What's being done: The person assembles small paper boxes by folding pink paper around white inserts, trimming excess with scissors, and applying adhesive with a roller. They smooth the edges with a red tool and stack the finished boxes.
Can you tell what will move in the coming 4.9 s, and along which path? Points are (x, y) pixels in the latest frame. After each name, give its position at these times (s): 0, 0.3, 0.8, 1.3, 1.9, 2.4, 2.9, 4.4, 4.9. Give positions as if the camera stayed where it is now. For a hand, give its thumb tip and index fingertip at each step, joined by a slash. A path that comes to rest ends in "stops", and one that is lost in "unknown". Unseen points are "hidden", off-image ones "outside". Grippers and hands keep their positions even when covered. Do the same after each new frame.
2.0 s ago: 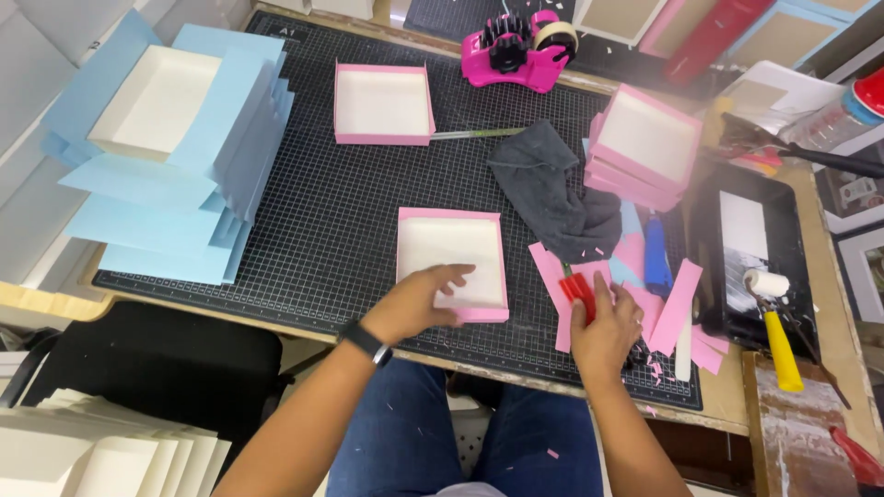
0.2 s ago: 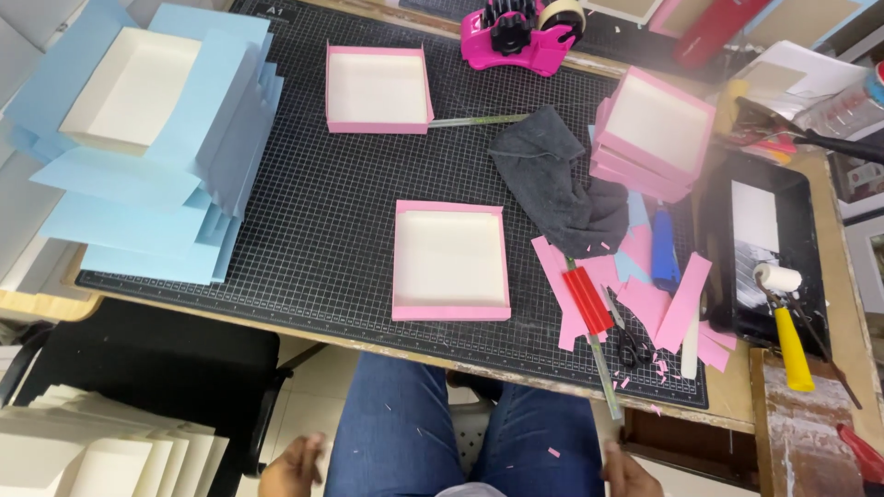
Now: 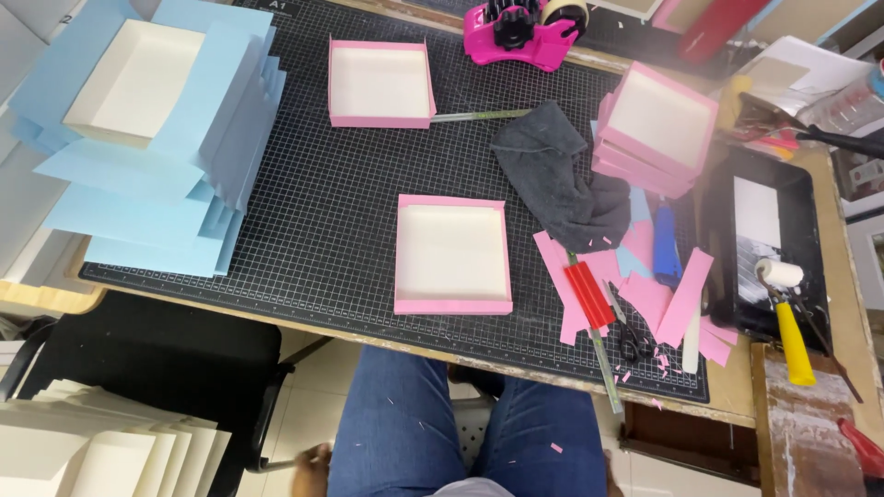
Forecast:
left hand: (323, 434)/(328, 456) (356, 418)/(358, 424) (480, 329)/(486, 322) (486, 316)/(483, 309) (487, 315)/(483, 306) (462, 319)/(457, 308) (441, 315)/(436, 306) (417, 317)/(400, 304) (510, 325)/(495, 298)

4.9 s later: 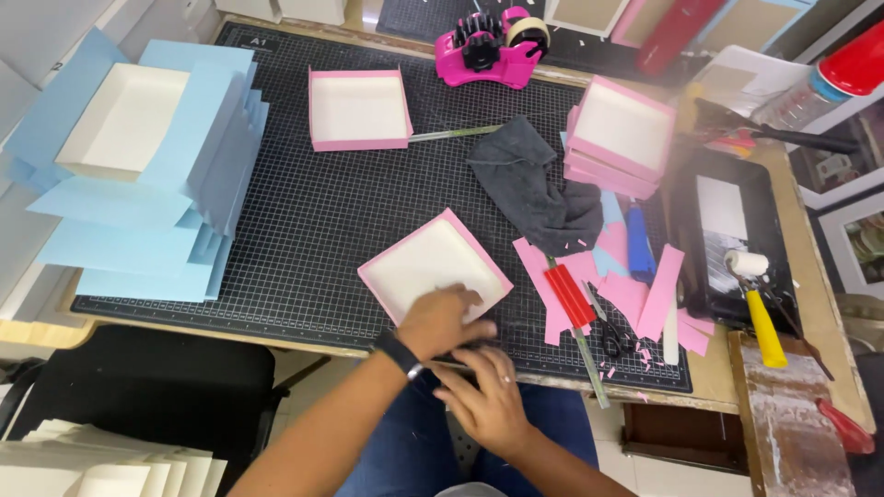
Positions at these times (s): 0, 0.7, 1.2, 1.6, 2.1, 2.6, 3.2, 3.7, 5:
pink paper box with white insert: (434, 273) (427, 243) (445, 297) (430, 297) (430, 296) (430, 292) (441, 271) stops
red smoothing tool: (569, 295) (569, 295) (569, 295) (574, 278) (508, 302) (474, 353) (575, 303) stops
left hand: (495, 328)/(480, 304) (396, 323)/(404, 305) (471, 364)/(459, 307) (486, 325)/(481, 310) (481, 299)/(479, 302) (482, 328)/(483, 312) (444, 326)/(464, 303) (462, 323)/(457, 317) (435, 322)/(432, 310)
right hand: (439, 391)/(436, 366) (559, 342)/(556, 327) (578, 311)/(587, 306) (571, 285)/(581, 273) (507, 316)/(512, 288) (488, 362)/(491, 327) (497, 285)/(502, 268) (494, 285)/(497, 268) (449, 322)/(449, 318)

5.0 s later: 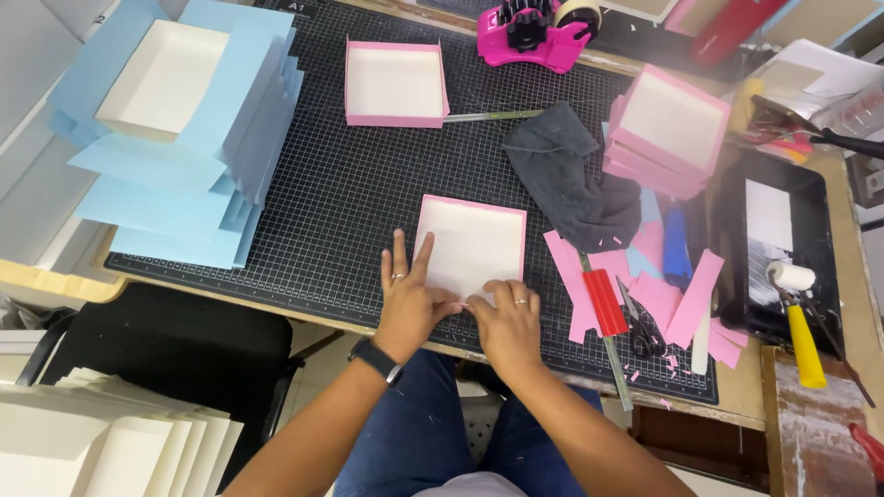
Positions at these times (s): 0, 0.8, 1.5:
left hand: (458, 310)/(455, 298) (423, 306)/(418, 297) (425, 298)/(416, 290)
right hand: (471, 311)/(472, 307) (474, 312)/(480, 292) (501, 312)/(514, 308)

